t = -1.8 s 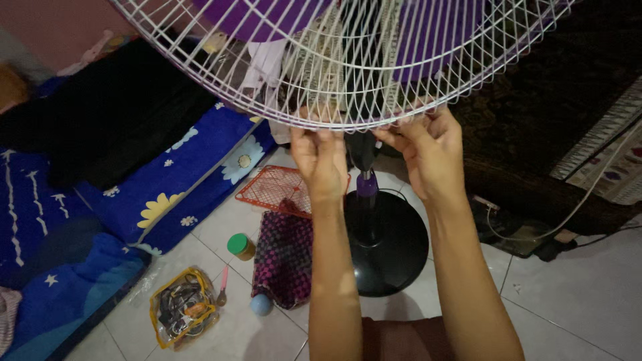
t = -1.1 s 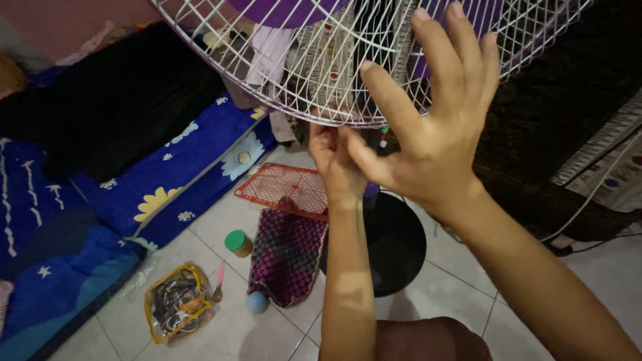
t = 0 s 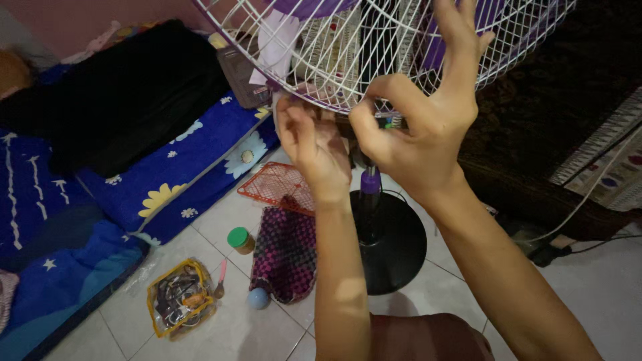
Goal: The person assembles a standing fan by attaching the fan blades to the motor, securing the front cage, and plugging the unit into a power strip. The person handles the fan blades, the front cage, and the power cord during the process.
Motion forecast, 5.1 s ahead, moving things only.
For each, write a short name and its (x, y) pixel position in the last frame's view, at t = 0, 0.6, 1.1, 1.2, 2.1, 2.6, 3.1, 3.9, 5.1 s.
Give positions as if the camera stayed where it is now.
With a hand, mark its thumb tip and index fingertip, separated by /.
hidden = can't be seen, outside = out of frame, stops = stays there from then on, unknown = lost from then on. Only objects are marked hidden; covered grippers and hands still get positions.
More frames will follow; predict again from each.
purple and white standing fan: (379, 52) (371, 53) (375, 46) (374, 44) (380, 41) (381, 44) (389, 44) (379, 44) (383, 47)
left hand: (297, 111)/(297, 91) (281, 100)/(301, 89) (286, 103)/(302, 89) (291, 101)/(305, 91) (278, 87)/(294, 81) (274, 84)/(285, 73) (279, 71)/(285, 77) (328, 108)/(298, 82) (321, 111)/(310, 104)
right hand: (366, 97)/(376, 97) (369, 103)/(379, 98) (370, 98)/(378, 101) (371, 96)/(380, 101) (374, 97)/(380, 102) (383, 97)/(385, 99) (385, 93)/(387, 96) (382, 102)/(393, 80) (376, 118)/(392, 100)

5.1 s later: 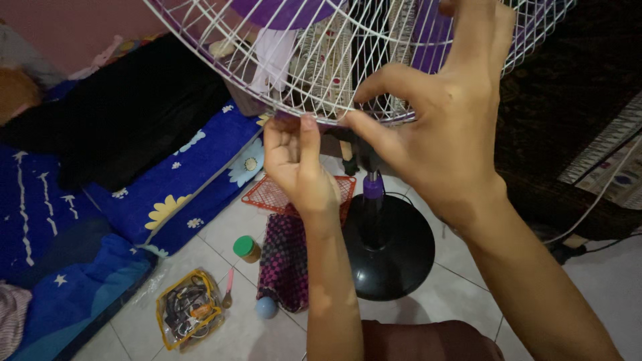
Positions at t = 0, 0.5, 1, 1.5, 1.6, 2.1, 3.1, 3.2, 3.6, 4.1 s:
purple and white standing fan: (366, 52) (361, 54) (366, 52) (347, 54) (345, 55) (353, 56) (359, 39) (358, 38) (354, 37) (388, 6)
left hand: (309, 119)/(297, 112) (315, 122)/(296, 114) (327, 131)/(301, 115) (326, 139)/(320, 123) (326, 139)/(317, 123) (325, 143)/(317, 125) (337, 137)/(326, 123) (337, 137)/(325, 121) (334, 136)/(324, 121) (348, 128)/(343, 115)
right hand: (361, 126)/(375, 107) (366, 124)/(379, 106) (343, 129)/(365, 96) (401, 132)/(437, 106) (457, 116)/(490, 92) (470, 104)/(475, 90) (494, 82)/(499, 68) (501, 79)/(504, 68) (587, 0)/(561, 4) outside

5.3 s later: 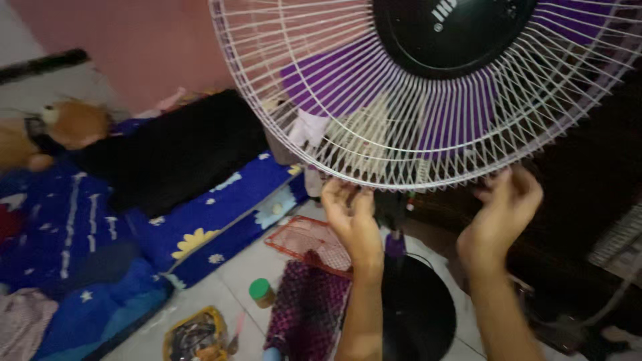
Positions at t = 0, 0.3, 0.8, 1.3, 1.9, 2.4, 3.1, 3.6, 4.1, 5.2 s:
purple and white standing fan: (426, 100) (425, 101) (389, 116) (380, 123) (377, 120) (409, 110) (429, 111) (427, 115) (396, 117) (375, 97)
left hand: (360, 189)/(344, 176) (272, 160)/(279, 155) (207, 79)/(224, 71) (213, 73)/(234, 82) (209, 64)/(222, 79) outside outside outside/(188, 7) (226, 107)/(234, 99) (190, 110)/(186, 85)
right hand: (507, 172)/(519, 166) (376, 197)/(396, 182) (230, 134)/(245, 86) (252, 110)/(267, 101) (259, 108)/(273, 100) (247, 119)/(251, 97) (251, 129)/(252, 100) (250, 136)/(248, 105) (278, 183)/(228, 95) (274, 139)/(273, 54)

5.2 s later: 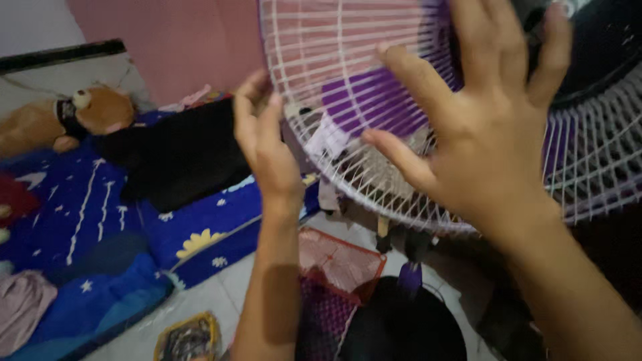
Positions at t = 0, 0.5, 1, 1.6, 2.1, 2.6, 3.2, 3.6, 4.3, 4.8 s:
purple and white standing fan: (481, 110) (532, 10) outside outside outside outside (468, 59) (459, 80) (455, 78) (476, 44)
left hand: (277, 103)/(275, 78) outside outside outside outside outside outside (251, 33)/(269, 51) (247, 69)/(274, 79) (243, 20)/(290, 42)
right hand: (372, 142)/(391, 59) (566, 38)/(580, 6) outside outside outside outside outside/(607, 107) outside/(633, 124) outside outside

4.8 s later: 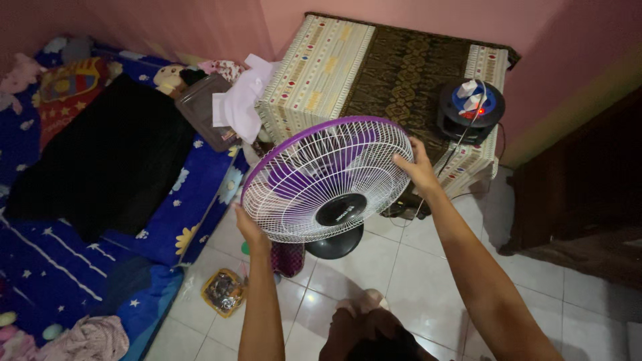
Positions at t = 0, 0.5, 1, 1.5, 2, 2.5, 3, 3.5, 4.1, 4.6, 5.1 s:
purple and white standing fan: (333, 191) (341, 196) (338, 200) (360, 208) (385, 223) (384, 236) (415, 239) (514, 268) (597, 286) (604, 271) (587, 237)
left hand: (234, 205)/(251, 191) (242, 200)/(258, 188) (239, 203)/(255, 191) (258, 200)/(278, 189) (284, 206)/(302, 197) (281, 212)/(299, 203) (307, 204)/(326, 199) (393, 200)/(414, 200) (475, 205)/(490, 204) (503, 185)/(496, 183) (523, 153)/(511, 149)
right hand: (394, 157)/(406, 138) (409, 164)/(420, 150) (401, 191)/(417, 160) (425, 207)/(443, 174) (457, 233)/(478, 205) (454, 260)/(477, 220) (499, 271)/(525, 230) (613, 333)/outside outside outside (620, 313)/outside

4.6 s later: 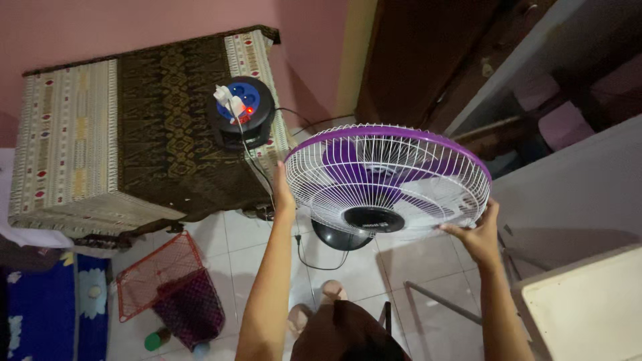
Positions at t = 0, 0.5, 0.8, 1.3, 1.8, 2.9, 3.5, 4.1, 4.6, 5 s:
purple and white standing fan: (379, 196) (360, 174) (354, 171) (372, 151) (361, 174) (340, 188) (327, 183) (375, 139) (364, 153) (364, 155)
black fan power cord: (319, 268) (319, 268) (319, 268) (319, 268) hidden hidden hidden (419, 177) (406, 101) (402, 77)
left hand: (278, 164)/(284, 159) (284, 124)/(282, 121) (290, 110)/(283, 106) (399, 113)/(387, 94) (419, 120)/(402, 111) (402, 134)/(383, 130) (356, 160)/(350, 161) (408, 120)/(394, 106) (414, 110)/(404, 97) (413, 82)/(404, 78)
right hand: (442, 226)/(476, 196) (400, 224)/(443, 210) (385, 225)/(427, 215) (436, 204)/(439, 189) (386, 180)/(380, 167) (362, 179)/(359, 175) (360, 187)/(359, 187) (393, 154)/(392, 158) (419, 95)/(418, 92) (416, 78)/(423, 66)

